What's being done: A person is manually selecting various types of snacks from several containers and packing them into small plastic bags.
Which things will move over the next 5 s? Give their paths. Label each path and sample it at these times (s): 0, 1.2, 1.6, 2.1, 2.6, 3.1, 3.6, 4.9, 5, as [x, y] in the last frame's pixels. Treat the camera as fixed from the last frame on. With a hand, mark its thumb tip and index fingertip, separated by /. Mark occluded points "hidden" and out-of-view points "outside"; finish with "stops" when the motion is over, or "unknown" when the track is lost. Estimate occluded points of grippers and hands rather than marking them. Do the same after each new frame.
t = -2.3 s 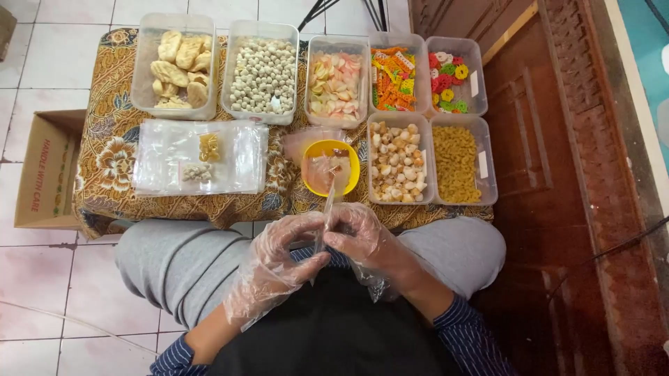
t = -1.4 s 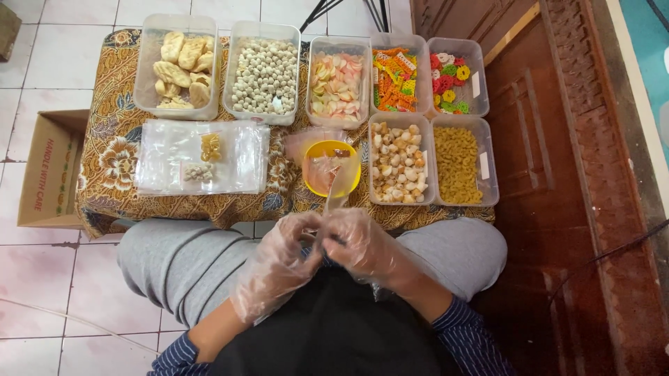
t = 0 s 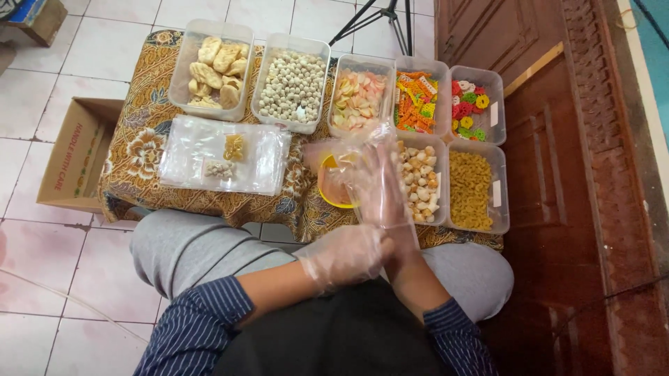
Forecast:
clear plastic bag: [378, 188] [341, 239] [341, 241] [343, 241] [340, 244] [341, 244] [334, 250] [305, 237] [301, 237]
left hand: [389, 261]/[387, 253] [308, 214]/[305, 195] [307, 219]/[306, 201] [307, 216]/[309, 201] [300, 218]/[302, 197] [296, 227]/[295, 200] [295, 227]/[299, 221] [267, 211]/[261, 192] [254, 208]/[241, 182]
right hand: [382, 213]/[376, 152] [293, 216]/[283, 192] [293, 213]/[284, 188] [301, 206]/[294, 183] [295, 222]/[292, 193] [302, 231]/[297, 203] [295, 245]/[276, 215] [290, 264]/[269, 229] [302, 269]/[283, 225]

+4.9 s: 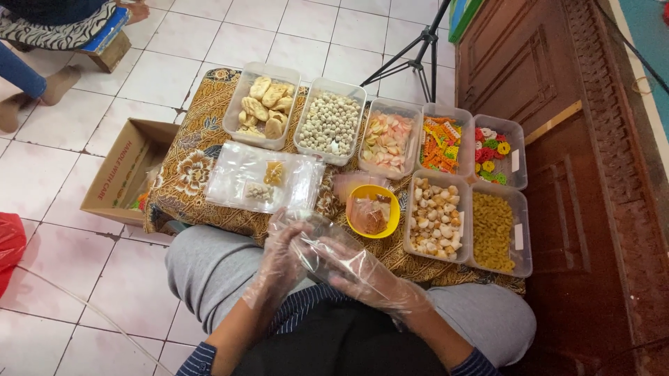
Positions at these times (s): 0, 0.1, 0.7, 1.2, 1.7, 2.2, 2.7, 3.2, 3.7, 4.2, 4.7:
clear plastic bag: [340, 256] [336, 256] [346, 256] [361, 251] [339, 238] [332, 228] [327, 221] [324, 223] [341, 203] [328, 213] [333, 215]
pale round cracker: hidden hidden hidden hidden hidden hidden [395, 131] [403, 129] [380, 185] hidden hidden
left hand: [305, 228]/[298, 211] [294, 225]/[279, 200] [336, 281]/[328, 214] [327, 249]/[337, 219] [325, 275]/[312, 225] [327, 253]/[319, 230] [323, 249]/[313, 224] [315, 252]/[295, 210] [327, 220]/[307, 191] [316, 233]/[301, 195] [309, 241]/[293, 203]
right hand: [328, 279]/[310, 244] [338, 285]/[322, 242] [363, 249]/[346, 245] [421, 276]/[383, 241] [435, 216]/[427, 196] [373, 149]/[379, 138] [392, 128]/[393, 123] [411, 125]/[403, 120] [387, 178]/[388, 169] [386, 148]/[384, 146] [396, 150]/[399, 150]

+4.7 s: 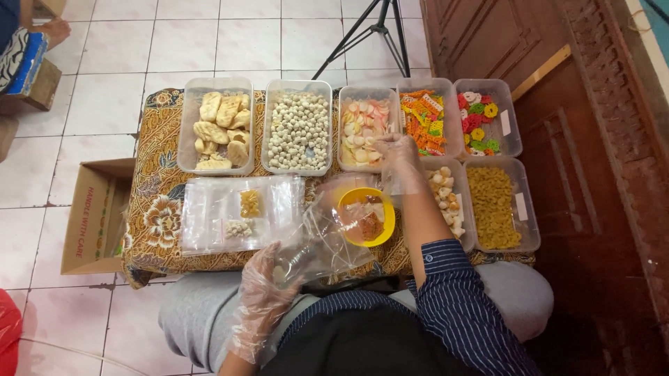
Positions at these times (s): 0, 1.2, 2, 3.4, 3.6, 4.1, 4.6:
clear plastic bag: [322, 242] [324, 245] [340, 238] [302, 273] [303, 266] [306, 243] [322, 251]
pale round cracker: hidden hidden hidden [250, 277] [248, 272] [263, 261] [271, 258]
left hand: [303, 276]/[276, 241] [309, 277]/[279, 244] [324, 257]/[297, 229] [232, 285]/[237, 260] [230, 282]/[233, 253] [258, 276]/[249, 242] [274, 267]/[260, 238]
right hand: [376, 146]/[379, 145] [387, 180]/[391, 167] [388, 233]/[392, 197] [364, 153]/[361, 152] [372, 150]/[367, 146] [375, 230]/[364, 223] [372, 273]/[353, 242]

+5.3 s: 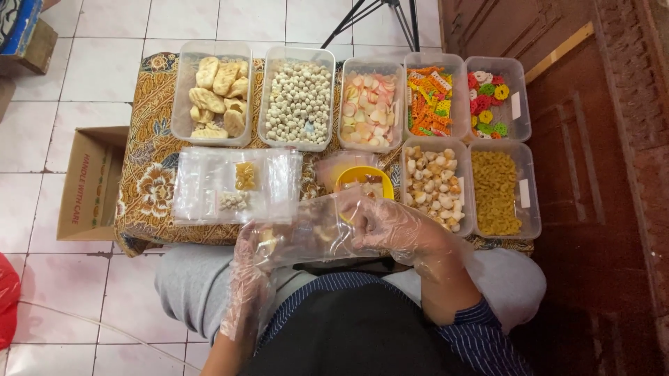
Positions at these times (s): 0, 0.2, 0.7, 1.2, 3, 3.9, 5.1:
clear plastic bag: [314, 228] [301, 224] [292, 212] [306, 198] [303, 200] [324, 206] [280, 200]
pale round cracker: [266, 244] [254, 241] [244, 237] [260, 217] [261, 222] [276, 224] hidden
left hand: [251, 227]/[256, 222] [251, 244]/[239, 221] [236, 229]/[231, 218] [250, 206]/[250, 198] [249, 223]/[248, 211] [293, 243]/[265, 205] [219, 225]/[220, 213]
right hand: [351, 248]/[344, 236] [370, 174]/[368, 160] [357, 122]/[356, 125] [355, 171]/[356, 177] [370, 138]/[367, 133] [360, 181]/[349, 180] [384, 138]/[376, 140]

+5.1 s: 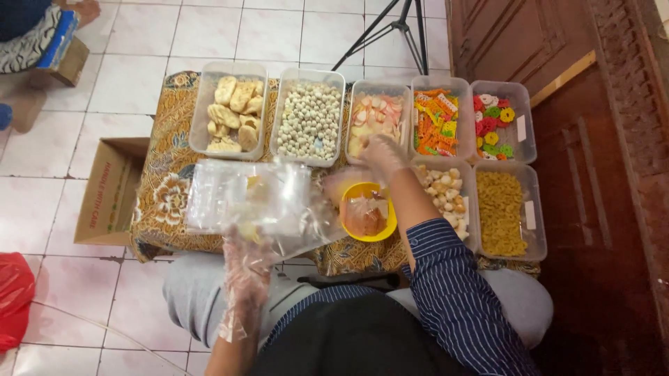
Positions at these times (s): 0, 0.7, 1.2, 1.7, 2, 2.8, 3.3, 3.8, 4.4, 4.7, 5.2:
clear plastic bag: [287, 214] [299, 211] [305, 214] [325, 220] [332, 222] [354, 244] [350, 252] [339, 248] [304, 225] [300, 227] [301, 218]
pinkish-white round cracker: hidden [385, 140] [378, 183] [384, 209] [393, 209] [414, 242] [406, 250] [366, 269] hidden hidden hidden
left hand: [227, 237]/[229, 225] [258, 223]/[247, 214] [280, 246]/[255, 220] [265, 239]/[262, 222] [267, 244]/[267, 225] [289, 244]/[296, 225] [290, 252]/[285, 222] [271, 236]/[270, 215] [238, 219]/[256, 226] [239, 244]/[243, 228] [237, 220]/[252, 217]
right hand: [391, 157]/[384, 158] [387, 138]/[382, 130] [383, 172]/[374, 167] [398, 216]/[384, 209] [402, 214]/[388, 204] [409, 252]/[398, 237] [411, 270]/[398, 242] [389, 278]/[367, 252] [373, 149]/[377, 137] [364, 153]/[360, 139] [378, 169]/[382, 143]

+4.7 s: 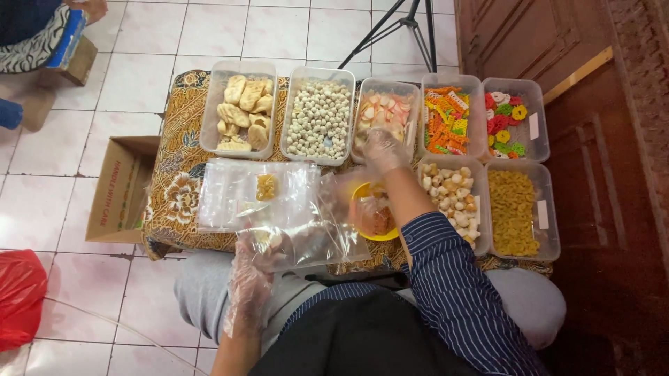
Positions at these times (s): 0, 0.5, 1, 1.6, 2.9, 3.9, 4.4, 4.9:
clear plastic bag: [308, 225] [310, 216] [332, 204] [347, 209] [344, 218] [353, 223] [345, 219] [344, 218]
left hand: [248, 242]/[252, 225] [247, 218]/[261, 215] [300, 225]/[269, 198] [308, 223]/[275, 192] [279, 224]/[284, 203] [280, 226]/[289, 211] stops
right hand: [371, 151]/[367, 137] [387, 167]/[391, 141] [423, 187]/[419, 177] [441, 227]/[435, 208] [441, 234]/[436, 216] [469, 227]/[463, 210] [462, 231]/[456, 208] [440, 228]/[429, 221]

